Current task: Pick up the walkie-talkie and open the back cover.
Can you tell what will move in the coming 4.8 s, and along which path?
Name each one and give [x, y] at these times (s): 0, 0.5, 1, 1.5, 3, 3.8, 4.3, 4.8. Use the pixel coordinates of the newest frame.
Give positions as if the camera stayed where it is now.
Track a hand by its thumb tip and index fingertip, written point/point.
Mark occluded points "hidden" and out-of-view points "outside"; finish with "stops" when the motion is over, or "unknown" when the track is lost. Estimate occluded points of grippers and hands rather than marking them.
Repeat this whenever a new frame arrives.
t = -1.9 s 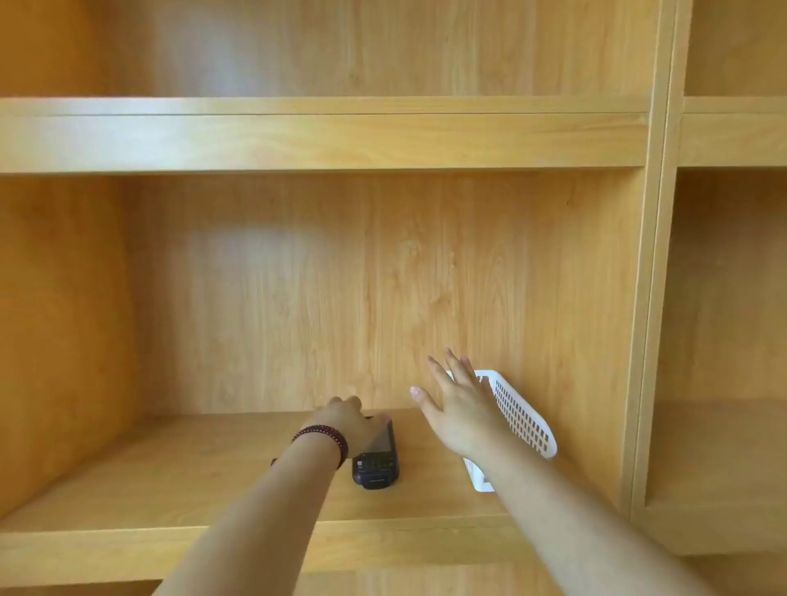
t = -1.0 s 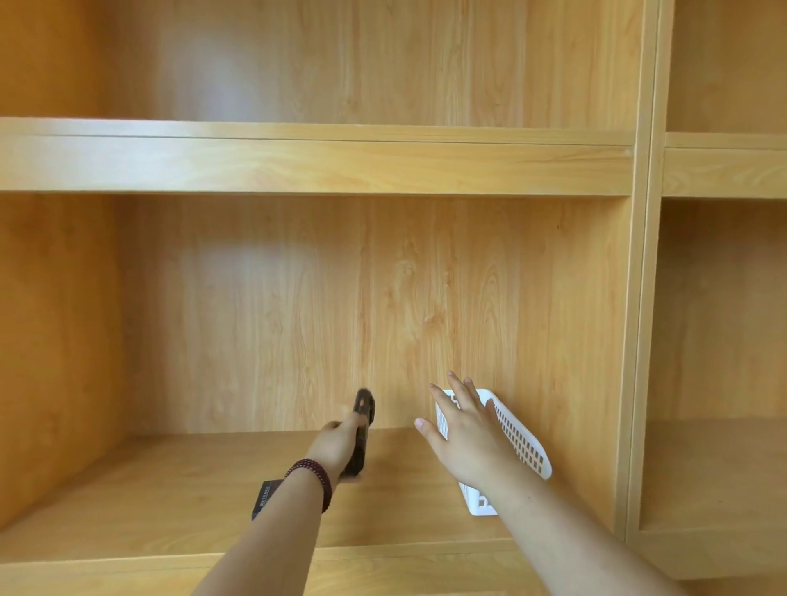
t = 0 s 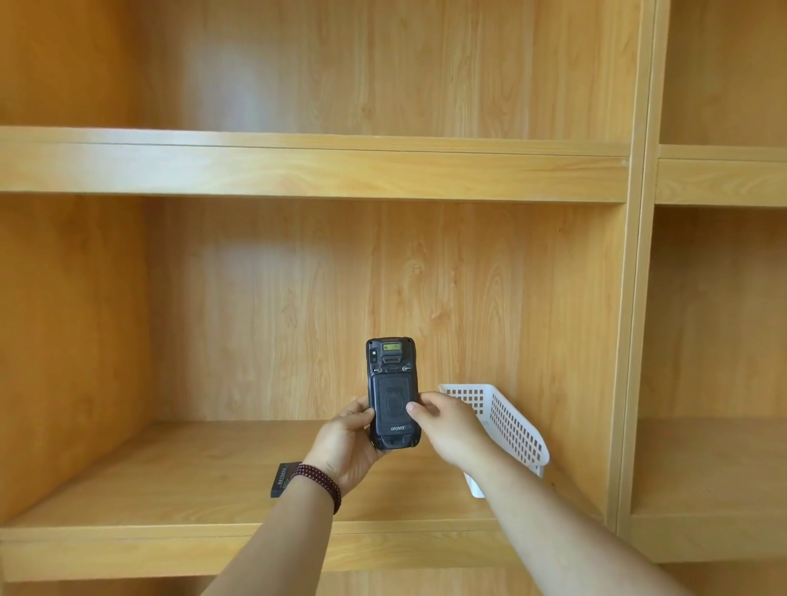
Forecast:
black walkie-talkie: [393, 393] [394, 394] [394, 408] stops
black back cover: [393, 403] [394, 404] [394, 420] [395, 424] [394, 425] [400, 416] [394, 418] [395, 421]
left hand: [378, 414]/[393, 396] [369, 391]/[376, 369] [375, 369]/[381, 348] [367, 389]/[370, 382] [367, 378]/[369, 380] [374, 378]/[376, 379] stops
right hand: [410, 400]/[405, 405] [408, 406]/[403, 404] [401, 402]/[395, 398] [401, 407]/[390, 403] [401, 408]/[388, 402] [406, 398]/[393, 394] [401, 402]/[387, 399] [400, 403]/[387, 399]

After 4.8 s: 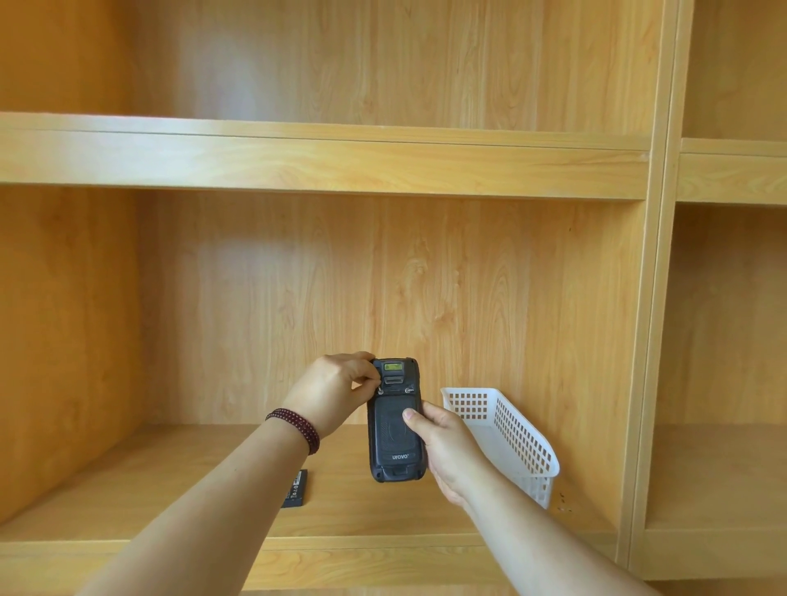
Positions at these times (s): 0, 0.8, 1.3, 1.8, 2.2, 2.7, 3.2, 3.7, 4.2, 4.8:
left hand: [372, 382]/[377, 384] [366, 368]/[368, 355] [372, 372]/[374, 360] [375, 375]/[379, 362] [372, 378]/[374, 364] [379, 371]/[378, 352] stops
right hand: [403, 411]/[388, 406] [410, 381]/[403, 381] [414, 393]/[418, 391] [419, 399]/[424, 395] [412, 382]/[417, 385] [416, 383]/[417, 390] [414, 379]/[413, 389] [419, 385]/[413, 396] [387, 410]/[397, 383] [370, 423]/[403, 391]

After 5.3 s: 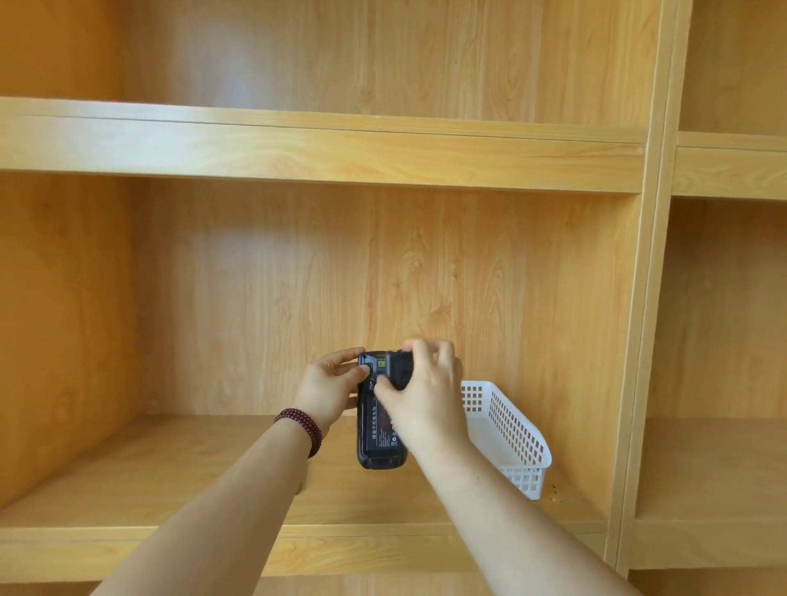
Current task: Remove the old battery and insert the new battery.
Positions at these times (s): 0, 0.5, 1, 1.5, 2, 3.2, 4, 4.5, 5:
black walkie-talkie: [379, 410] [357, 409] [362, 411] [363, 408] [363, 412] [366, 410] [367, 418] [372, 419] [383, 419]
black back cover: [400, 371] [397, 451] [400, 461] [416, 477] stops
black labeled battery: [384, 425] [357, 419] [362, 420] [360, 419] [361, 423] [366, 421] [485, 420] [473, 450] [474, 452]
left hand: [365, 368]/[365, 352] [341, 370]/[339, 356] [346, 372]/[346, 358] [345, 369]/[346, 355] [349, 373]/[352, 358] [350, 371]/[352, 357] [350, 378]/[350, 363] [355, 379]/[356, 363] [367, 378]/[367, 363]
right hand: [382, 376]/[401, 351] [395, 444]/[401, 444] [392, 457]/[409, 466] [381, 386]/[379, 376] [361, 453]/[348, 422] [375, 450]/[352, 421] [498, 437]/[473, 409] [492, 446]/[466, 449] [494, 452]/[472, 465]

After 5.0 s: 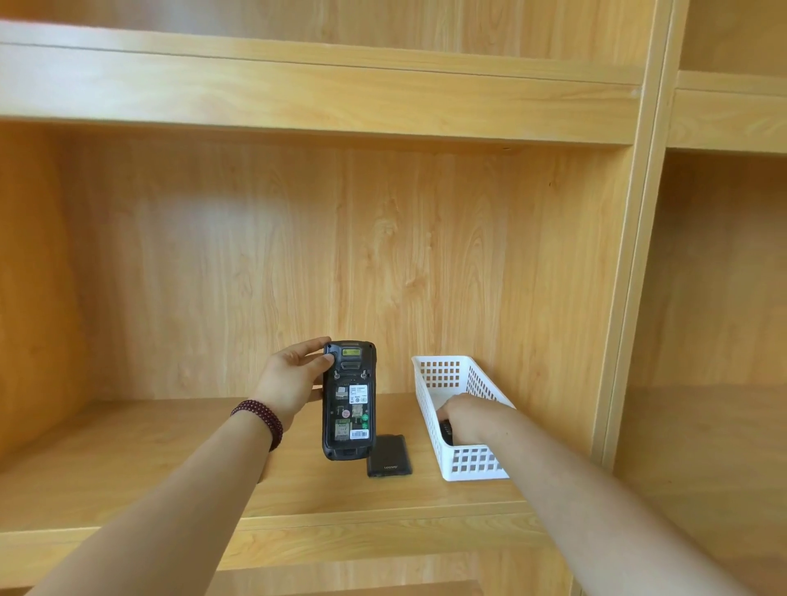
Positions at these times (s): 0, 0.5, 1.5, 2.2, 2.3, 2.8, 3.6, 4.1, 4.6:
black walkie-talkie: [349, 401] [349, 398] [338, 401] [338, 408] [337, 407] [344, 397] [347, 392] [345, 385] [349, 378]
black labeled battery: [249, 468] [249, 468] [249, 468] [250, 458] [253, 425] [306, 383] [347, 394] [348, 390] [352, 378]
left hand: [330, 358]/[332, 342] [331, 354]/[331, 337] [272, 395]/[252, 398] [261, 446]/[241, 464] [263, 427]/[243, 448] [327, 387]/[290, 384] [359, 397]/[326, 386] [355, 393]/[327, 382] [364, 383]/[330, 372]
right hand: [468, 429]/[446, 444] [461, 418]/[456, 427] [353, 387]/[343, 384] [353, 389]/[340, 386] [353, 388]/[340, 385] [357, 379]/[349, 378] [358, 377]/[347, 378] [358, 369]/[346, 369] [361, 363]/[349, 361]

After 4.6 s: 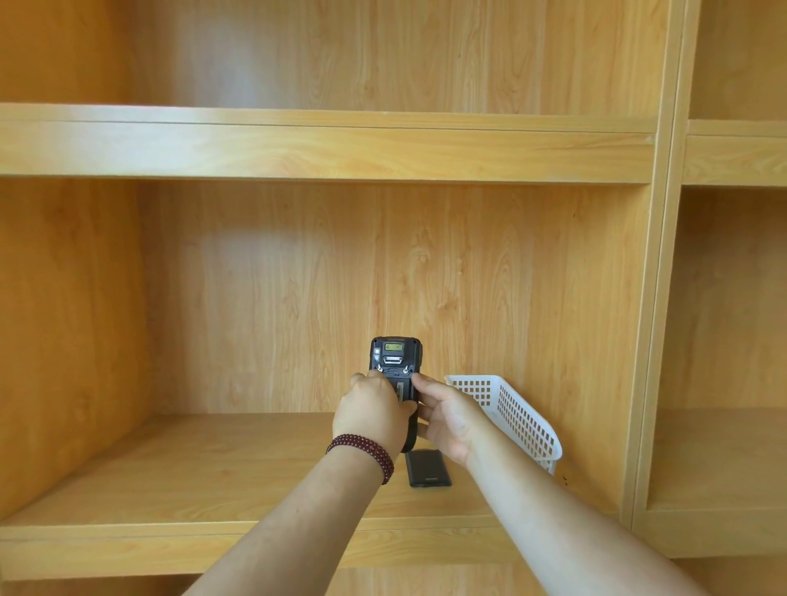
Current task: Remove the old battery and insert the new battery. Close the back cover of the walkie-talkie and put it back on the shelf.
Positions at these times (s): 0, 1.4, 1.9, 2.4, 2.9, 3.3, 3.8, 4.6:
black walkie-talkie: [396, 392] [390, 395] [388, 407] [374, 415] [376, 416] [382, 414] [398, 418] [398, 418]
black back cover: [427, 468] [427, 468] [427, 468] [427, 475] [423, 465] [434, 338] [405, 421] [408, 434]
black labeled battery: [400, 392] [391, 409] [390, 419] [375, 425] [377, 427] [383, 425] hidden hidden
left hand: [410, 397]/[378, 387] [379, 389]/[377, 377] [371, 366]/[376, 348] [357, 375]/[361, 355] [358, 378]/[361, 357] [364, 374]/[365, 355] [382, 374]/[382, 355] [382, 373]/[382, 352]
right hand: [407, 379]/[395, 377] [397, 394]/[387, 383] [395, 400]/[384, 392] [410, 470]/[419, 454] [411, 464]/[429, 439] [447, 323]/[436, 302] [407, 399]/[391, 385] [408, 406]/[390, 393]

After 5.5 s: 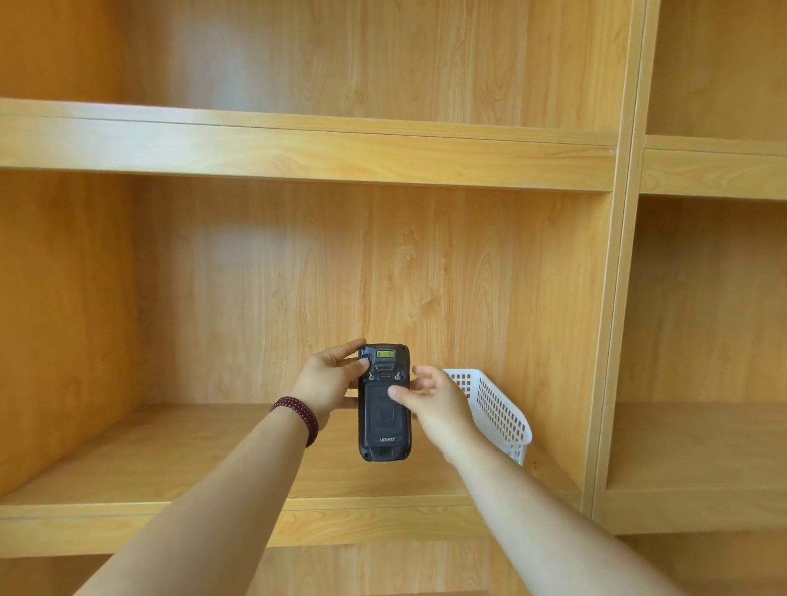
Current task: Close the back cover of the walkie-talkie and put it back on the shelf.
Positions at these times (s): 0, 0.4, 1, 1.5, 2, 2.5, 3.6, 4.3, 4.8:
left hand: [367, 361]/[368, 341] [377, 382]/[374, 354] [383, 389]/[377, 356] [381, 399]/[376, 355] [379, 386]/[375, 354] [363, 352]/[368, 342] [362, 356]/[367, 346] [361, 354]/[364, 344] [358, 356]/[359, 345]
right hand: [388, 387]/[404, 373] [392, 381]/[389, 379] [394, 381]/[387, 380] [392, 386]/[385, 381] [389, 384]/[383, 378] [389, 384]/[394, 368] [392, 396]/[398, 377] stops

